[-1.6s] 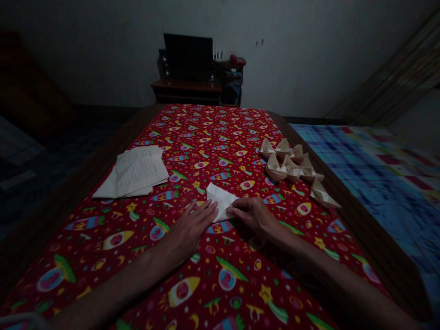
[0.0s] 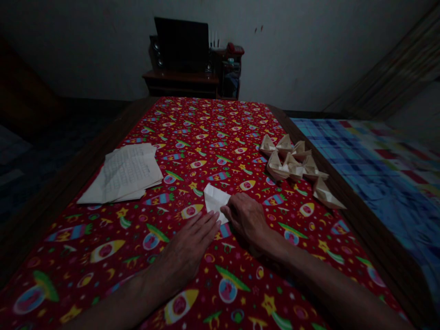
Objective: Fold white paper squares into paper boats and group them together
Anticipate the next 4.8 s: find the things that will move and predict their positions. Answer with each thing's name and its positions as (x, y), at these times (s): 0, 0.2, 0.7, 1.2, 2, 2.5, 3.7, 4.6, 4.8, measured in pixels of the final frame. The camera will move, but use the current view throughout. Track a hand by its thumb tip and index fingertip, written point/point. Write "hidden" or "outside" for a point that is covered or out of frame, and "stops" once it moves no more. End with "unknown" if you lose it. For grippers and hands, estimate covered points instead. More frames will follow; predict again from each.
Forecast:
left hand: (195, 244)/(224, 225) (196, 245)/(223, 226) (195, 248)/(219, 228) (218, 208)/(222, 193) (213, 203)/(218, 191) (215, 197)/(213, 199) (203, 211)/(213, 199) (211, 198)/(206, 197) (209, 190)/(206, 194)
right hand: (225, 208)/(231, 211) (225, 207)/(228, 208) (250, 241)/(232, 224) (233, 212)/(240, 204) (236, 211)/(241, 205) (238, 210)/(238, 213) (245, 231)/(238, 223) (238, 214)/(239, 200) (241, 203)/(243, 205)

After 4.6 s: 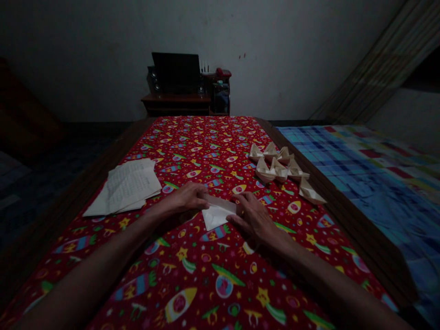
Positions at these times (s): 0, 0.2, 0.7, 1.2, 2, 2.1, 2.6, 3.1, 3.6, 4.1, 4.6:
folded white paper: (219, 211) (216, 204) (215, 207) (214, 204) (215, 204) (218, 204) (214, 200) (215, 204) (210, 202) (208, 196) (203, 196)
left hand: (206, 204)/(201, 203) (203, 195)/(200, 199) (199, 214)/(203, 213) (201, 210)/(198, 216) (202, 204)/(203, 196) (205, 210)/(215, 202) (219, 232)/(225, 212) (192, 221)/(199, 208) (195, 208)/(203, 205) (202, 206)/(195, 186) (205, 205)/(204, 208)
right hand: (231, 216)/(231, 203) (233, 205)/(235, 207) (230, 213)/(230, 214) (228, 212)/(231, 216) (233, 207)/(239, 213) (233, 207)/(239, 213) (233, 217)/(221, 206) (239, 222)/(230, 215) (218, 213)/(215, 214) (219, 205)/(218, 206) (214, 210)/(211, 212)

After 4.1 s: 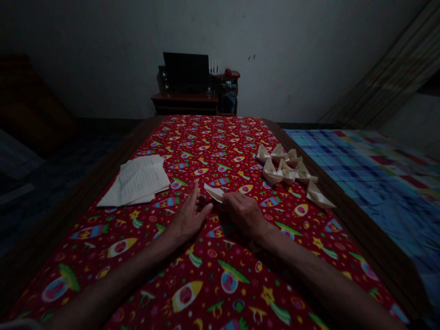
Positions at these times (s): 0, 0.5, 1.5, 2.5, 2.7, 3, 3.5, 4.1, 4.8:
folded white paper: (215, 193) (210, 193) (218, 210) (218, 214) stops
left hand: (210, 203)/(203, 183) (212, 202)/(211, 206) (209, 210)/(220, 204) (213, 225)/(217, 221) (213, 225)/(217, 225) (210, 225)/(215, 224) (207, 221)/(211, 216) (211, 220)/(216, 202) (208, 217)/(205, 221)
right hand: (226, 203)/(224, 204) (222, 207)/(218, 209) (231, 208)/(225, 206) (229, 213)/(226, 212) (229, 214)/(226, 212) (229, 215)/(225, 210) (225, 222)/(220, 219) (224, 222)/(221, 221) (224, 213)/(226, 218)

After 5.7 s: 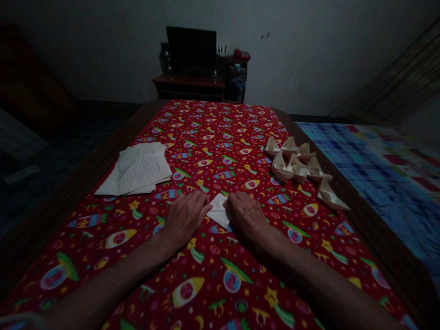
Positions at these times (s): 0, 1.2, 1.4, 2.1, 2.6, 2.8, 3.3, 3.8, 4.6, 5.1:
folded white paper: (219, 210) (221, 209) (220, 210) (220, 205) (230, 196) (229, 198) (223, 206) stops
left hand: (210, 205)/(207, 205) (197, 226)/(216, 211) (191, 227)/(210, 211) (216, 199)/(209, 211) (227, 219)/(231, 192) (219, 211)/(228, 200) (217, 214)/(225, 207) (221, 212)/(219, 210) (221, 216)/(218, 210) (221, 207)/(216, 206)
right hand: (230, 206)/(229, 205) (235, 221)/(228, 214) (240, 221)/(231, 212) (221, 219)/(224, 212) (233, 190)/(235, 199) (232, 195)/(234, 203) (234, 212)/(231, 213) (235, 213)/(228, 208) (232, 217)/(228, 216) (232, 212)/(230, 211)

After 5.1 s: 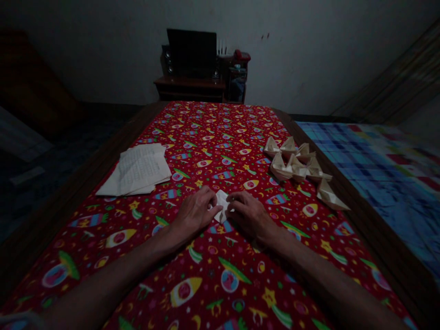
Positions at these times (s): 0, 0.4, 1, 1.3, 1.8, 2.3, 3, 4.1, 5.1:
folded white paper: (221, 206) (221, 205) (221, 206) (221, 206) (221, 205) (221, 200) (220, 198) (220, 196) (217, 201)
left hand: (219, 207)/(214, 206) (218, 217)/(216, 213) (217, 221)/(214, 210) (216, 227)/(218, 211) (217, 225)/(220, 217) (216, 217)/(221, 212) (213, 202)/(208, 205) (223, 226)/(228, 205) (205, 214)/(212, 208)
right hand: (230, 212)/(228, 212) (235, 215)/(228, 212) (234, 222)/(228, 222) (231, 221)/(223, 218) (230, 226)/(223, 214) (229, 211)/(227, 212) (228, 201)/(232, 204) (229, 203)/(228, 201) (233, 216)/(221, 206)

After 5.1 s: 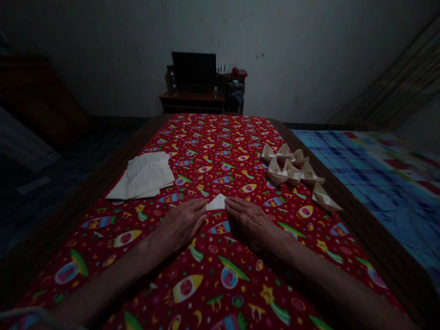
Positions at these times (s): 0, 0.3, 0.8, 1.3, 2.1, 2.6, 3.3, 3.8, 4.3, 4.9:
left hand: (206, 215)/(212, 210) (210, 207)/(211, 206) (213, 205)/(214, 202) (216, 204)/(215, 195) (215, 200)/(212, 183) (211, 207)/(221, 192) (203, 219)/(222, 206) (199, 228)/(223, 217) (199, 233)/(222, 222) (217, 202)/(214, 203)
right hand: (232, 217)/(220, 208) (224, 209)/(225, 210) (223, 207)/(223, 209) (223, 205)/(219, 202) (224, 200)/(225, 202) (226, 206)/(224, 203) (226, 218)/(222, 210) (226, 217)/(221, 209) (227, 220)/(221, 214) (227, 211)/(227, 209)

